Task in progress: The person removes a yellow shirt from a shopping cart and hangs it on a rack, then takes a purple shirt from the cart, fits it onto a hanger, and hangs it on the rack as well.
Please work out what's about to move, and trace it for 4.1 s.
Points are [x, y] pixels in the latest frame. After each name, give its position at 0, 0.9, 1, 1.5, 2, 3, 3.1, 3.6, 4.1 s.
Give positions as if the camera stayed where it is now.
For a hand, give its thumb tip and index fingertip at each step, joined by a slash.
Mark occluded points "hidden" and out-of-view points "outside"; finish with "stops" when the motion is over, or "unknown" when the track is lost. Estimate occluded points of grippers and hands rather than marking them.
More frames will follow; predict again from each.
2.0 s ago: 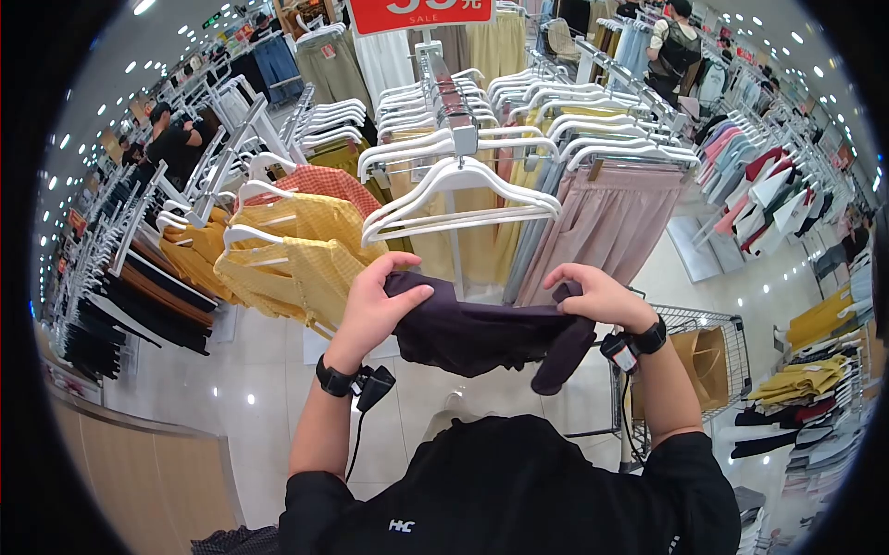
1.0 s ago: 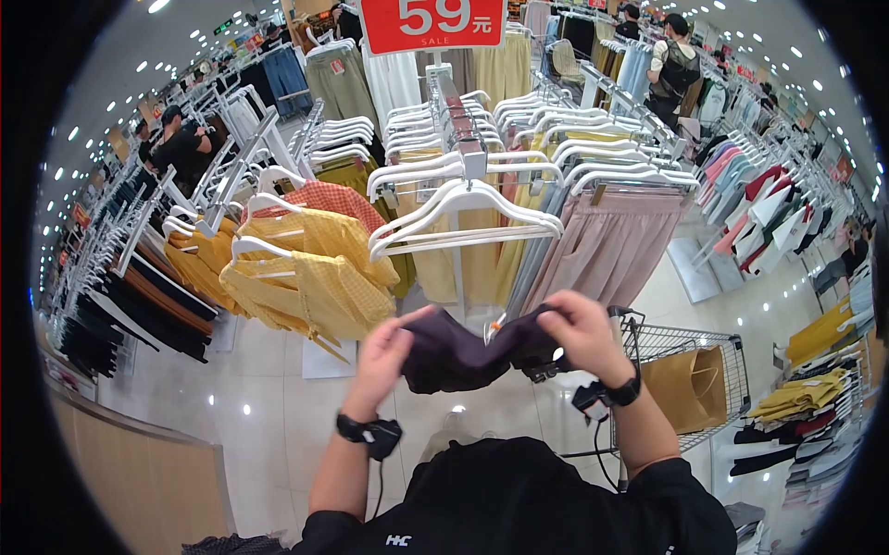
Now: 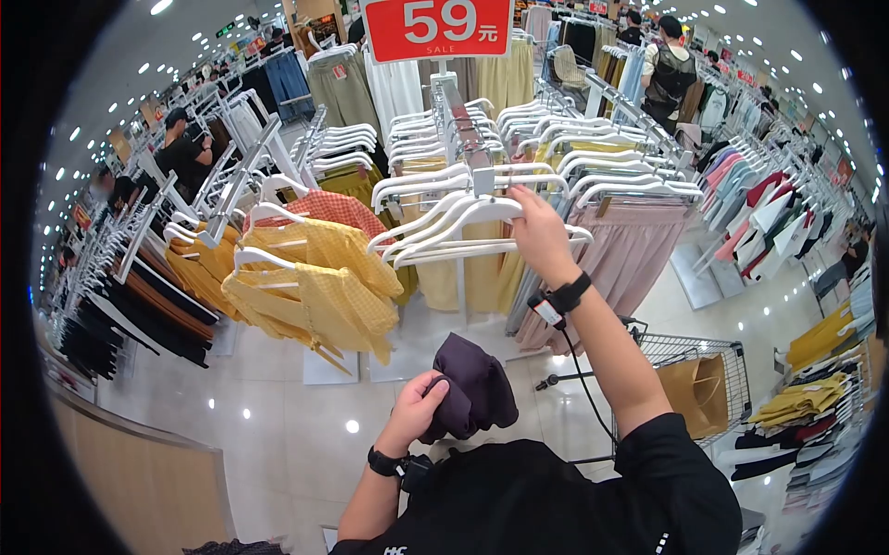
dark purple shirt: [469, 388] [499, 363] [497, 355] [495, 348] [511, 345] [466, 339] [471, 338] [488, 328] [490, 330]
white plastic hanger: [486, 215] [474, 347] [481, 334] [621, 330] [609, 307] [505, 256] [507, 256] [522, 253] [523, 261]
left hand: [445, 381]/[451, 386] [486, 342]/[489, 343] [469, 332]/[474, 331] [411, 292]/[416, 289] [463, 263]/[463, 266] [383, 230]/[404, 236] [380, 235]/[395, 240] [381, 243]/[399, 242] [392, 249]/[409, 250]
right hand: [518, 211]/[516, 189] [540, 322]/[516, 323] [541, 307]/[520, 307] [618, 305]/[601, 317] [646, 301]/[625, 300] [590, 262]/[567, 261] [595, 263]/[574, 259] [600, 253]/[579, 258] [586, 253]/[579, 268]

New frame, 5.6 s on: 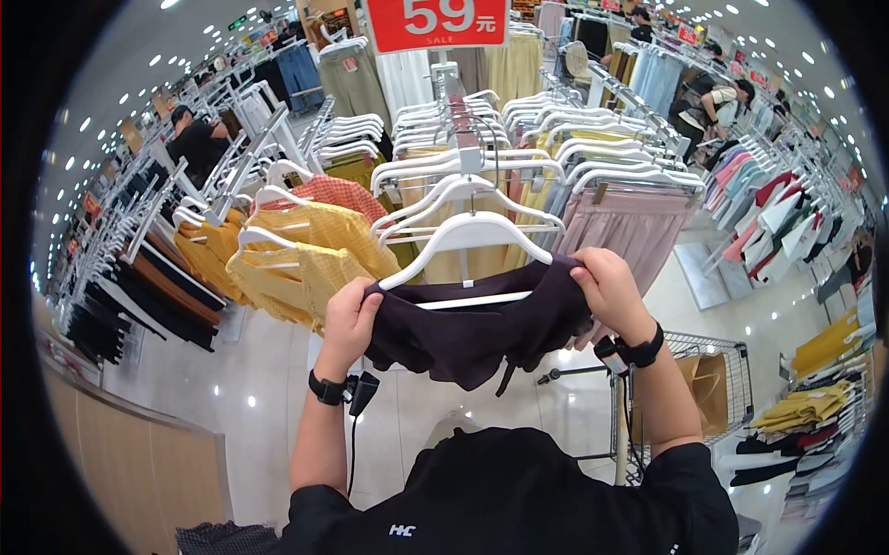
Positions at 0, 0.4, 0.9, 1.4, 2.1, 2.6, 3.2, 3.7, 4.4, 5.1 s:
dark purple shirt: [472, 333] [425, 361] [264, 362] [237, 360] [197, 280] [168, 267] [184, 264] [147, 267] [138, 269] [131, 295]
white plastic hanger: [472, 239] [412, 285] [245, 412] [210, 308] [173, 230] [174, 228] [174, 228] [174, 228] [172, 225] [184, 275]
left hand: [379, 291]/[377, 292] [338, 331]/[336, 323] [220, 338]/[217, 336] [202, 350]/[195, 343] [222, 402]/[224, 403] [240, 383]/[241, 383] [209, 257]/[207, 253] [200, 268]/[201, 272] [186, 269]/[186, 272] [219, 329]/[216, 328]
right hand: [573, 271]/[575, 262] [532, 309]/[540, 300] [337, 417]/[329, 401] [256, 327]/[262, 323] [207, 233]/[213, 229] [191, 299]/[187, 288] [426, 401]/[436, 396] [196, 254]/[196, 238] [183, 235]/[191, 235] [208, 280]/[214, 281]

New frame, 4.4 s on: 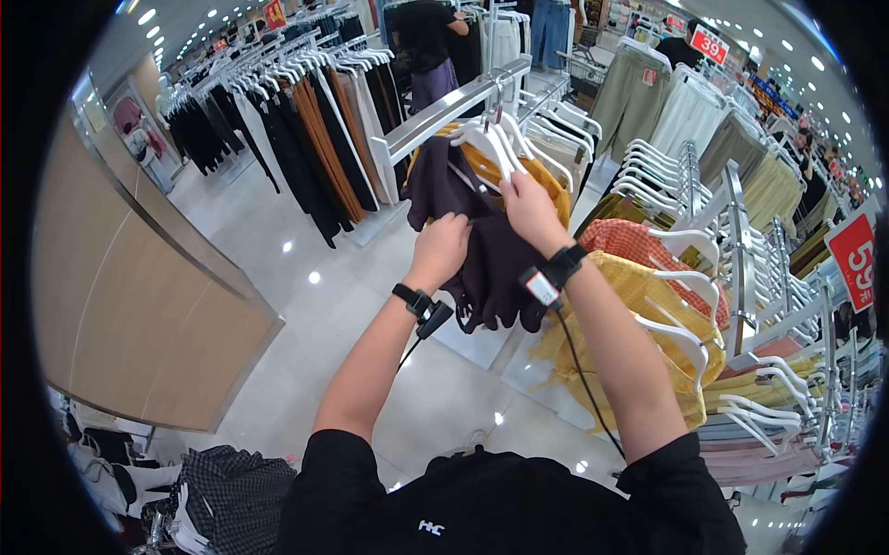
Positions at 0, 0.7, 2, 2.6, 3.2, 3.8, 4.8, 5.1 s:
dark purple shirt: [479, 250] [600, 441] [706, 458] [694, 504] [563, 472] [503, 314] [496, 274] [496, 274]
white plastic hanger: [479, 144] [593, 350] [838, 441] [768, 472] [582, 420] [517, 189] [493, 168] hidden
left hand: [468, 228]/[461, 230] [533, 402]/[529, 398] [579, 430]/[586, 420] [572, 493]/[563, 471] [480, 433]/[471, 425] [401, 382]/[393, 362] [521, 430]/[523, 428] [615, 475]/[615, 472]
right hand: [502, 181]/[511, 190] [635, 391]/[633, 390] [825, 466]/[812, 469] [772, 481]/[765, 480] [670, 475]/[675, 466] [589, 270]/[599, 277] [571, 473]/[571, 472] [660, 548]/[656, 552]

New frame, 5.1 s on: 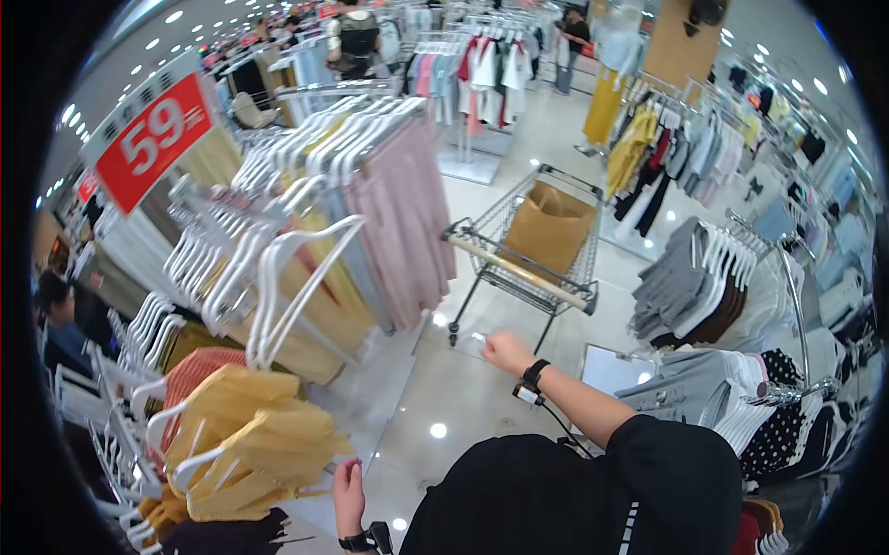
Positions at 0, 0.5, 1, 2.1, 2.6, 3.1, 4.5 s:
dark purple shirt: hidden hidden [562, 216] [580, 156] [565, 216] [465, 283] [355, 406]
left hand: [357, 468]/[359, 462] [495, 288]/[496, 288] [560, 196]/[559, 198] [550, 159]/[562, 153] [560, 257]/[565, 226] [469, 293]/[457, 285] [355, 446]/[345, 418]
right hand: [485, 351]/[492, 352] [567, 309]/[573, 303] [576, 310]/[577, 299] [580, 311]/[578, 302] [556, 231]/[541, 232] [476, 305]/[459, 307] [359, 333]/[345, 330]

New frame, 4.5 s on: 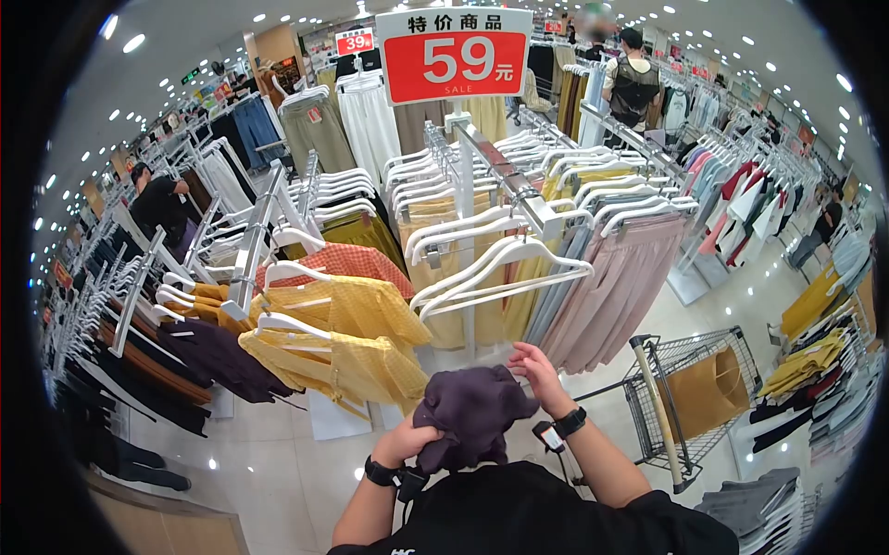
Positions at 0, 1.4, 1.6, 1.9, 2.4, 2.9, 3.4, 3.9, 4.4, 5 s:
dark purple shirt: [472, 409] [506, 410] [506, 405] [492, 397] [506, 397] [484, 405] [523, 396] [576, 387] [585, 389] [618, 401]
left hand: [441, 434]/[454, 409] [473, 410]/[484, 389] [486, 401]/[488, 374] [474, 391]/[469, 365] [448, 374]/[455, 366] [423, 368]/[429, 366] [445, 370]/[452, 364] [473, 389]/[486, 384] [542, 391]/[532, 383] [551, 435]/[556, 407]
right hand: [523, 358]/[512, 344] [534, 394]/[506, 381] [528, 378]/[498, 368] [535, 363]/[507, 360] [566, 354]/[542, 346] [584, 381]/[581, 360] [602, 372]/[613, 366] [629, 354]/[643, 351] [651, 345]/[649, 339] [659, 369]/[645, 362]

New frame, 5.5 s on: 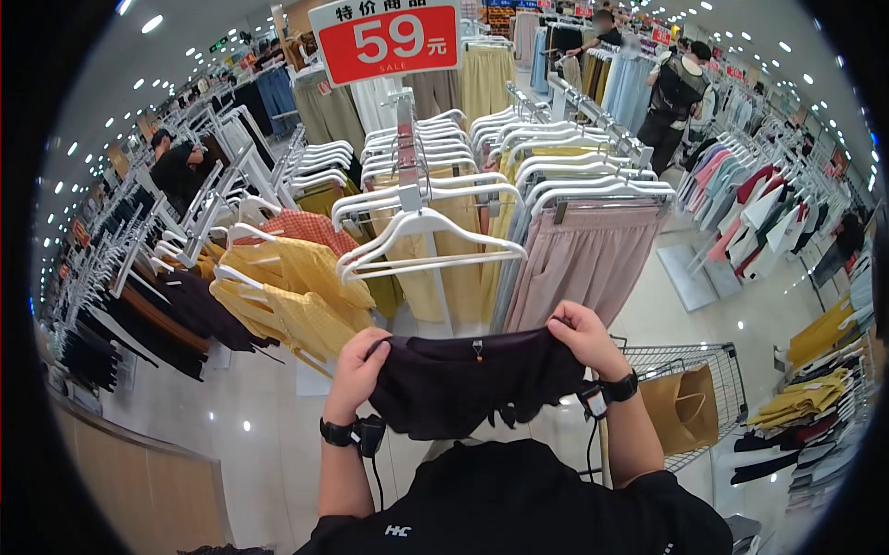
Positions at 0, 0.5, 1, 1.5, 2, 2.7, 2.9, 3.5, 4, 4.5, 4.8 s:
dark purple shirt: [475, 382] [467, 357] [390, 391] [379, 406] [419, 349] [455, 300] [454, 309] [473, 290] [488, 307] [462, 309] [483, 310]
white plastic hanger: [425, 228] [425, 228] [421, 226] [449, 225] [586, 249] [536, 217] [482, 239] [514, 215] [516, 213] [512, 226] [514, 232]
left hand: [389, 344]/[392, 343] [390, 335]/[392, 336] [358, 366]/[359, 366] [342, 365]/[346, 365] [401, 310]/[395, 312] [429, 222]/[433, 217] [384, 185]/[388, 187] [378, 201]/[387, 204] [381, 209]/[391, 207] [374, 198]/[386, 197] [390, 204]/[403, 198]
right hand: [548, 326]/[551, 330] [538, 324]/[543, 319] [439, 237]/[440, 210] [474, 228]/[482, 225] [652, 266]/[627, 278] [630, 207]/[578, 236] [571, 237]/[549, 258] [599, 214]/[582, 230] [597, 218]/[580, 235] [582, 262]/[569, 276] [582, 253]/[562, 262]

